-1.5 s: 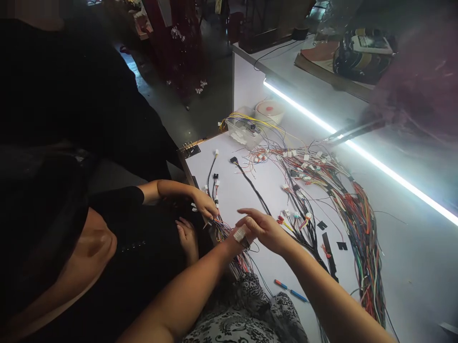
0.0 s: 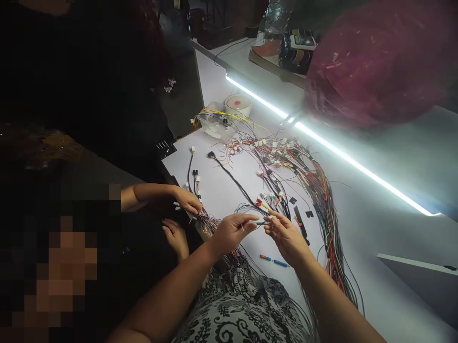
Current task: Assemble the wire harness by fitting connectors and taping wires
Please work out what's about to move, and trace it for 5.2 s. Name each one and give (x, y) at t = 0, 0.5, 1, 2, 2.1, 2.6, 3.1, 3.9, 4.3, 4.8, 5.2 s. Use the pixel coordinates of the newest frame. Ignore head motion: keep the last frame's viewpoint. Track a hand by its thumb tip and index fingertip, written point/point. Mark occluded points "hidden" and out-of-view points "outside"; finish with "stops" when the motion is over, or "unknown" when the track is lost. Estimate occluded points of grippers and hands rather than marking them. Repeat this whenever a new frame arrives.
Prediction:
white connector with colored wires: (266, 221) (260, 216) (259, 222) (252, 229) (252, 228) (252, 226) (249, 226) (260, 212) (260, 213) (256, 210) (226, 193)
left hand: (253, 224)/(258, 219) (254, 222)/(255, 227) (235, 212)/(235, 212) (244, 229)/(246, 234) (244, 229)/(246, 234) (245, 228)/(246, 233) (249, 227)/(247, 219) (247, 220)/(251, 219) (253, 221)/(258, 231) (250, 217)/(254, 222) (233, 202)/(235, 206)
right hand: (274, 218)/(271, 213) (263, 216)/(261, 210) (256, 218)/(259, 216) (257, 225)/(254, 220) (257, 225)/(254, 220) (257, 222)/(255, 220) (252, 222)/(255, 221) (262, 209)/(264, 208) (263, 209)/(265, 208) (262, 225)/(260, 196) (257, 232)/(253, 216)

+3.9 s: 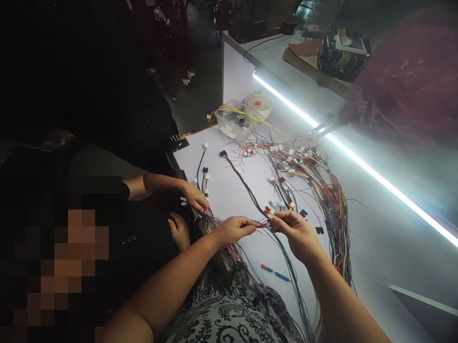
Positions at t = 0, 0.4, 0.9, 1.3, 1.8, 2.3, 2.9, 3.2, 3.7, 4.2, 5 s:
blue and orange pick tool: (275, 272) (275, 272) (275, 272) (275, 272) (275, 272) (275, 272) (275, 272) (275, 272) (274, 278) (320, 262) (315, 260)
white connector with colored wires: (270, 222) (271, 223) (266, 219) (236, 196) (237, 198) (240, 202) (269, 247) (263, 235) (267, 239) (274, 252) (277, 260)
left hand: (256, 229)/(259, 227) (263, 231)/(266, 241) (259, 226)/(262, 231) (241, 206)/(243, 210) (241, 207)/(241, 211) (244, 213)/(245, 216) (272, 267)/(270, 250) (264, 241)/(266, 247) (266, 240)/(265, 243) (279, 260)/(277, 261) (278, 260)/(278, 265)
right hand: (274, 220)/(275, 218) (275, 220)/(276, 218) (271, 236)/(272, 204) (264, 241)/(261, 224) (249, 235)/(241, 216) (250, 234)/(248, 232) (272, 245)/(268, 238) (274, 277)/(274, 262) (279, 283)/(278, 285) (311, 263)/(303, 256) (299, 257)/(295, 255)

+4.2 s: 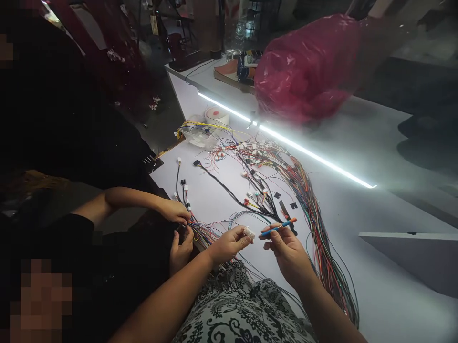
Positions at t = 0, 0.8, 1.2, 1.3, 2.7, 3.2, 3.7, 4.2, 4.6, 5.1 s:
blue and orange pick tool: (278, 227) (273, 220) (269, 218) (269, 219) (271, 225) (269, 223) (270, 223) (269, 224) (266, 211) (268, 212)
white connector with colored wires: (248, 233) (252, 240) (252, 240) (252, 243) (254, 246) (254, 248) (254, 248) (254, 244) (257, 240) (257, 238)
left hand: (252, 238)/(254, 241) (251, 239)/(255, 244) (251, 239)/(254, 246) (251, 240)/(254, 246) (252, 243)/(254, 252) (252, 245)/(255, 250) (252, 245)/(255, 252) (252, 241)/(255, 247) (255, 236)/(261, 240) (257, 236)/(263, 242)
right hand: (274, 231)/(271, 229) (264, 230)/(264, 230) (262, 230)/(263, 231) (262, 230)/(263, 231) (266, 234)/(265, 235) (264, 233)/(265, 235) (265, 234)/(265, 236) (263, 236)/(263, 236) (265, 224)/(289, 203) (267, 223)/(282, 207)

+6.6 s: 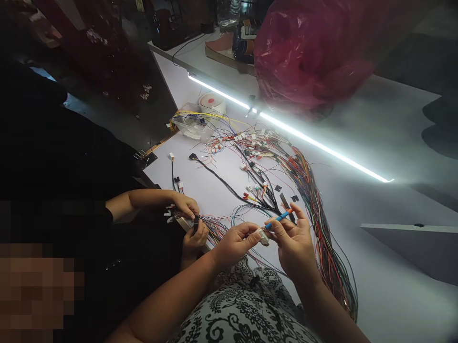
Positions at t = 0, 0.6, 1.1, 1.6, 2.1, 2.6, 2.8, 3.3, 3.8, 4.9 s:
blue and orange pick tool: (280, 217) (285, 220) (284, 219) (286, 221) (286, 224) (285, 224) (286, 225) (289, 228) (290, 229) (288, 225)
left hand: (262, 236)/(266, 238) (265, 235)/(270, 240) (263, 238)/(269, 245) (265, 238)/(271, 247) (267, 240)/(271, 248) (267, 240)/(271, 247) (267, 241)/(270, 246) (266, 239)/(269, 244) (267, 241)/(271, 246) (270, 242)/(272, 249)
right hand: (276, 223)/(290, 206) (279, 227)/(300, 205) (276, 229)/(297, 206) (279, 229)/(298, 207) (280, 230)/(285, 221) (279, 229)/(280, 221) (279, 229)/(279, 225) (280, 230)/(280, 229) (280, 232)/(280, 229) (280, 229)/(279, 224)

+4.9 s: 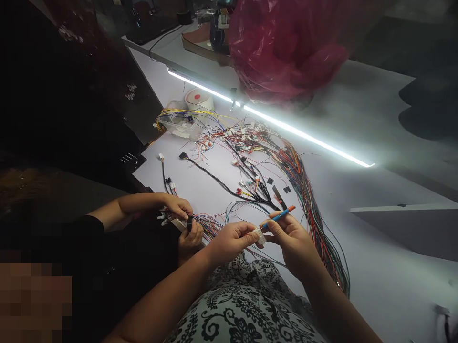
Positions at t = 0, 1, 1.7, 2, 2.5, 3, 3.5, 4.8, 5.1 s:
blue and orange pick tool: (278, 217) (280, 219) (292, 219) (290, 219) (284, 220) (278, 221) (276, 222) (276, 228) (278, 217)
white connector with colored wires: (260, 237) (259, 239) (258, 238) (258, 238) (256, 239) (253, 242) (251, 245) (252, 244) (258, 238)
left hand: (261, 236)/(264, 242) (259, 236)/(263, 242) (259, 237)/(262, 241) (258, 237)/(262, 241) (255, 237)/(261, 241) (252, 237)/(253, 246) (249, 240)/(252, 246) (251, 238)/(255, 244) (254, 235)/(261, 240)
right hand: (270, 222)/(270, 218) (273, 223)/(272, 221) (288, 221)/(279, 212) (280, 225)/(278, 210) (269, 230)/(268, 222) (266, 230)/(264, 223) (265, 232)/(262, 227) (261, 236)/(257, 232) (266, 227)/(279, 198)

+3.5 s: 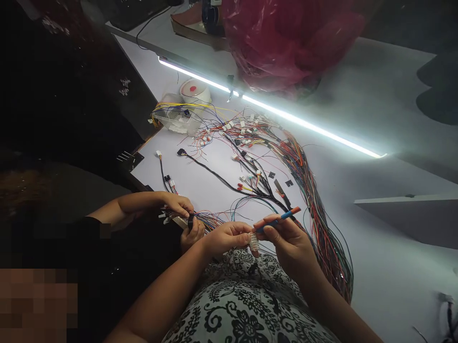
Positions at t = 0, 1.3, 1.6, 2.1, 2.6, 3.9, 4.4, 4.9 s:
blue and orange pick tool: (279, 219) (279, 224) (281, 213) (275, 209) (280, 210) (289, 215) (278, 196) (277, 196)
white connector with colored wires: (253, 243) (255, 242) (260, 236) (260, 232) (263, 230) (268, 228) (266, 218) (263, 212)
left hand: (251, 238)/(254, 243) (253, 236)/(257, 241) (257, 232)/(263, 237) (258, 230)/(264, 231) (262, 230)/(267, 234) (269, 229)/(270, 237) (267, 217)/(271, 221) (257, 217)/(256, 215)
right hand: (268, 229)/(264, 224) (263, 233)/(259, 229) (269, 224)/(282, 193) (269, 218)/(287, 189) (272, 223)/(290, 194) (277, 219)/(273, 217) (270, 202)/(287, 182) (270, 195)/(284, 184)

